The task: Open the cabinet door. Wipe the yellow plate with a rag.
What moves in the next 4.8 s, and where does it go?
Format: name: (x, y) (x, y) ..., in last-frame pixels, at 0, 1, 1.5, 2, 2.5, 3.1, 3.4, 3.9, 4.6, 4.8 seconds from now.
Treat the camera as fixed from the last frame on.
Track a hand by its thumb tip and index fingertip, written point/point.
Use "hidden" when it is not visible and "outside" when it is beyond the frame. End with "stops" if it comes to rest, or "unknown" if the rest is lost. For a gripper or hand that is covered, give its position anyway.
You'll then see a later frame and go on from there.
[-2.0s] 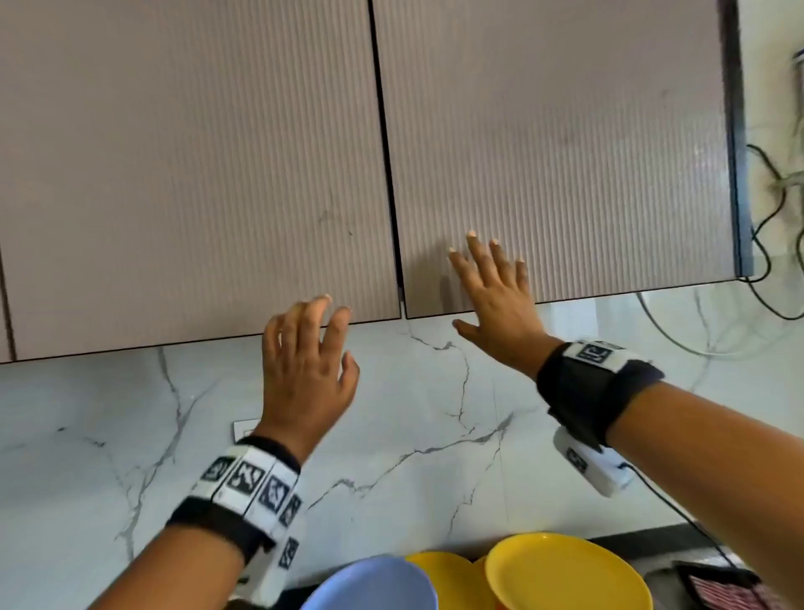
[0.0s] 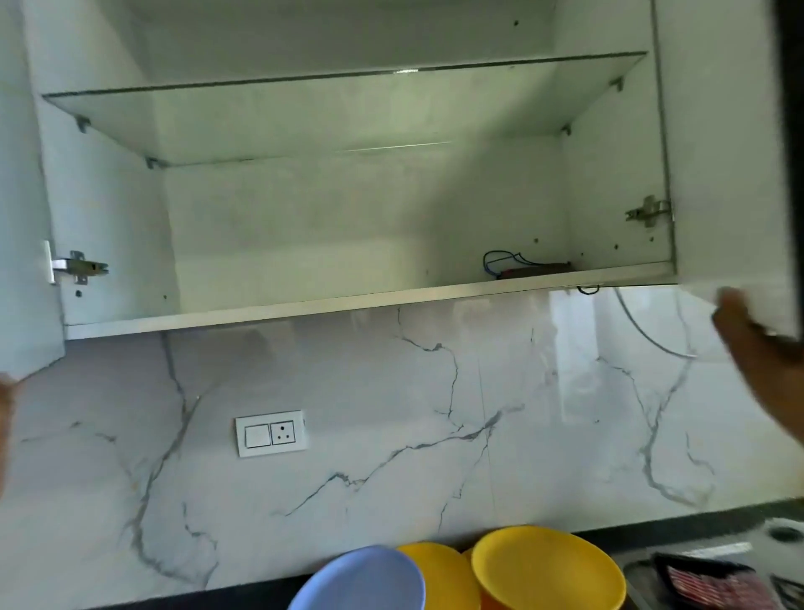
large yellow plate: hidden outside outside outside outside outside outside outside (567, 604) outside
maroon checked rag: hidden outside outside outside outside outside outside outside (707, 563) (685, 577)

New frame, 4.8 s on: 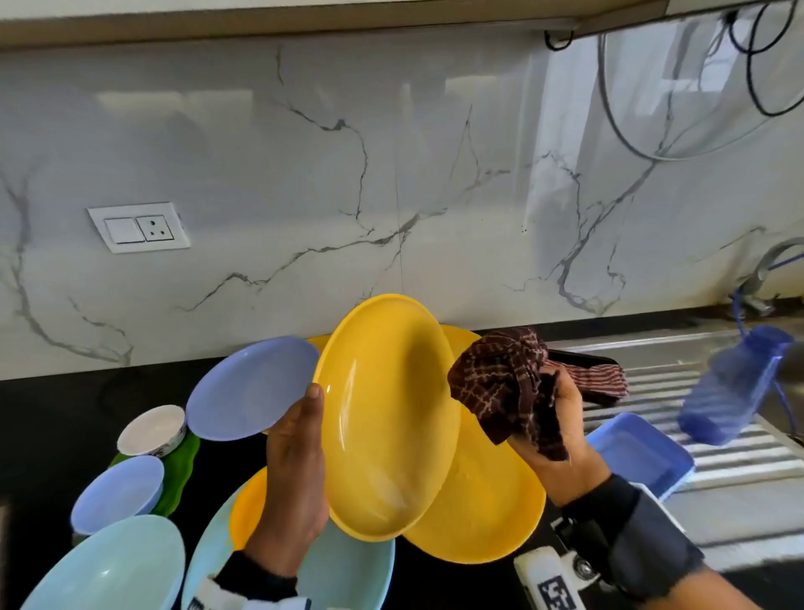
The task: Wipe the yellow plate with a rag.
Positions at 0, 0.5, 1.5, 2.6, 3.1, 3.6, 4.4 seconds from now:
large yellow plate: (384, 416) (381, 431) (387, 426) (385, 417) (388, 414) (379, 434) (352, 485)
maroon checked rag: (506, 387) (472, 404) (615, 460) (620, 462) (631, 388) (535, 383) (423, 424)
left hand: (308, 382)/(319, 363) (317, 405)/(330, 382) (334, 403)/(336, 430) (334, 394)/(331, 434) (330, 393)/(323, 429) (320, 396)/(328, 432) (386, 422)/(353, 375)
right hand: (530, 358)/(504, 356) (493, 381)/(470, 360) (611, 443)/(632, 432) (608, 445)/(632, 445) (669, 364)/(617, 372) (542, 374)/(529, 348) (405, 430)/(385, 420)

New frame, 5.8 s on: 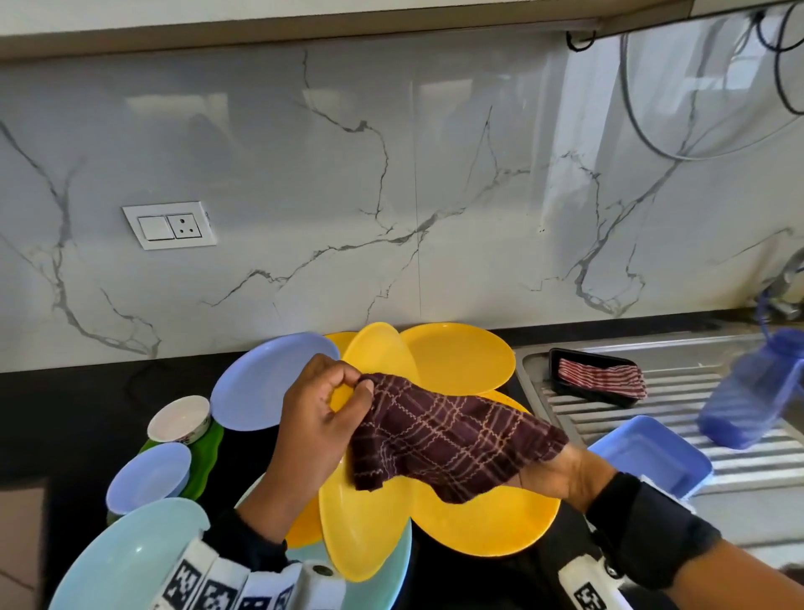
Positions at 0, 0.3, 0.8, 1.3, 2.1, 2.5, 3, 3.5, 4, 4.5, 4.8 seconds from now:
large yellow plate: (371, 453) (372, 453) (373, 460) (368, 465) (391, 459) (388, 452) (402, 471) (380, 455) (374, 442) (406, 409) (399, 421)
maroon checked rag: (446, 436) (425, 459) (421, 492) (521, 390) (392, 414) (448, 431) (443, 414) (409, 425) (407, 442) (364, 430) (417, 388)
left hand: (368, 383)/(364, 398) (371, 383)/(368, 396) (390, 398)/(385, 407) (352, 396)/(330, 342) (305, 398)/(333, 395) (282, 408)/(319, 393) (295, 421)/(333, 408) (262, 422)/(309, 400) (263, 412)/(308, 390) (348, 383)/(375, 372) (338, 412)/(354, 414)
right hand: (500, 438)/(472, 429) (511, 405)/(494, 403) (407, 429)/(403, 405) (491, 280)/(486, 305) (437, 364)/(425, 349) (436, 361)/(443, 345) (448, 370)/(435, 354) (447, 439)/(417, 411) (432, 446)/(400, 408) (355, 474)/(339, 399) (410, 350)/(421, 291)

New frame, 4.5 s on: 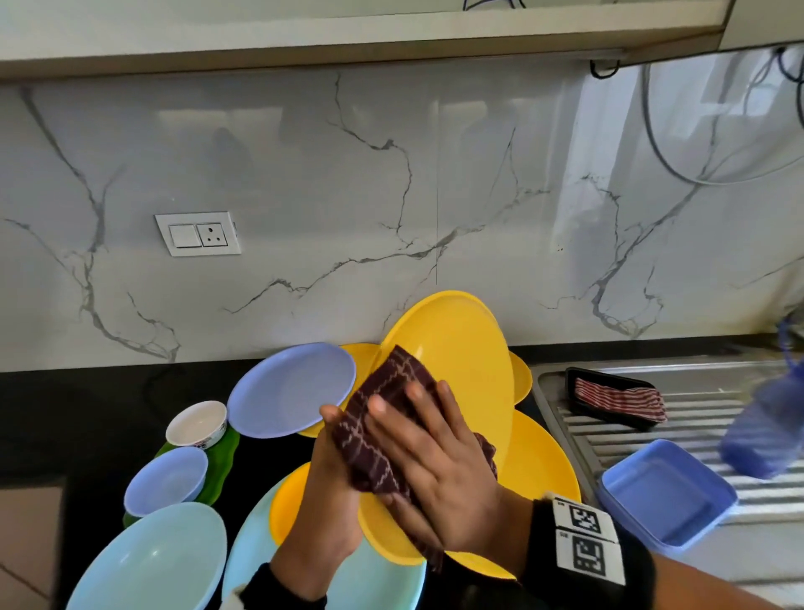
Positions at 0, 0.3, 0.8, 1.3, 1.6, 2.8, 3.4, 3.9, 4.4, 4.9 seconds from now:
large yellow plate: (433, 421) (432, 433) (443, 440) (448, 436) (442, 438) (435, 417) (408, 378) (416, 401) (410, 424) (415, 405)
maroon checked rag: (396, 440) (447, 401) (420, 419) (431, 427) (475, 393) (472, 405) (403, 458) (423, 368) (448, 389) (406, 376)
left hand: (379, 394)/(402, 384) (377, 421)/(384, 424) (387, 450)/(414, 437) (419, 445)/(442, 425) (449, 448)/(411, 469) (399, 428)/(365, 464) (322, 390)/(387, 372) (349, 416)/(379, 409) (383, 422)/(345, 458) (391, 409)/(368, 452)
right hand: (386, 484)/(372, 409) (442, 363)/(451, 306) (421, 454)/(395, 404) (427, 485)/(394, 428) (481, 343)/(453, 314) (496, 331)/(486, 323) (380, 515)/(346, 461) (409, 368)/(394, 308) (455, 321)/(423, 287) (416, 386)/(382, 337)

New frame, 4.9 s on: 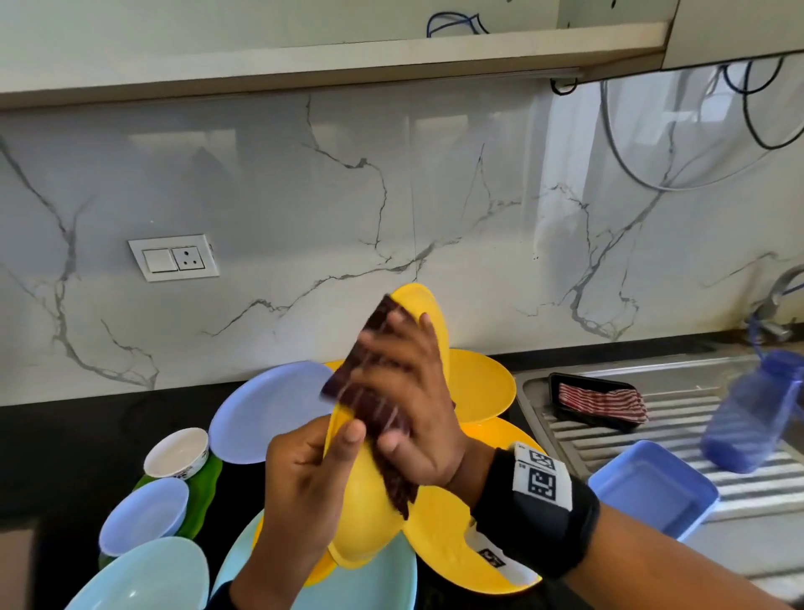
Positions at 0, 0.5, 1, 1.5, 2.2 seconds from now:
large yellow plate: (386, 425) (432, 376) (397, 346) (391, 434) (398, 406)
maroon checked rag: (377, 396) (437, 440) (460, 439) (462, 402) (406, 375)
left hand: (358, 432)/(342, 475) (418, 425)/(379, 478) (382, 451)/(383, 454) (313, 389)/(352, 410) (354, 395)/(337, 452)
right hand: (386, 406)/(353, 357) (466, 315)/(427, 338) (456, 382)/(440, 411) (468, 334)/(457, 313) (401, 364)/(380, 320)

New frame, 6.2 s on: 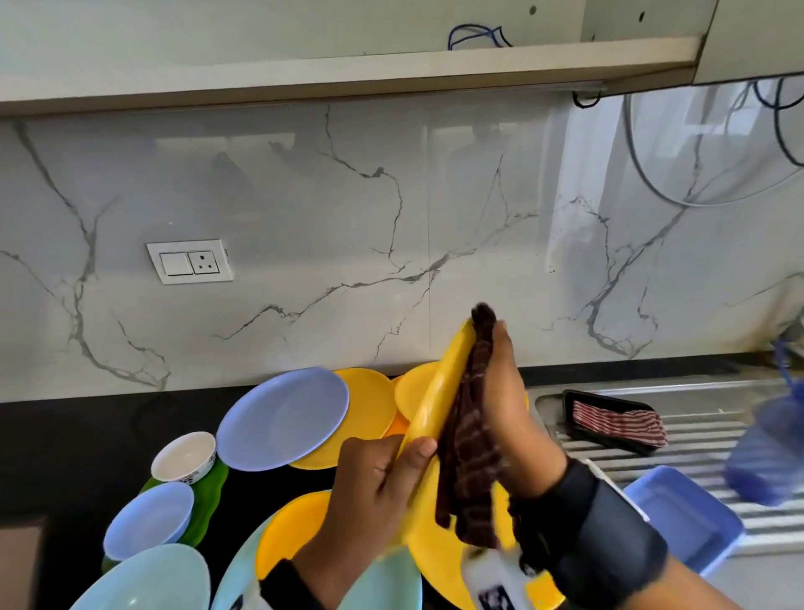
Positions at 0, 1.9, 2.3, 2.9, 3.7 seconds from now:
large yellow plate: (433, 421) (466, 367) (472, 380) (477, 394) (417, 408)
maroon checked rag: (471, 428) (474, 442) (491, 444) (517, 446) (466, 346)
left hand: (431, 434)/(393, 488) (453, 471)/(411, 518) unknown
right hand: (488, 299)/(465, 296) (467, 337)/(443, 345) unknown

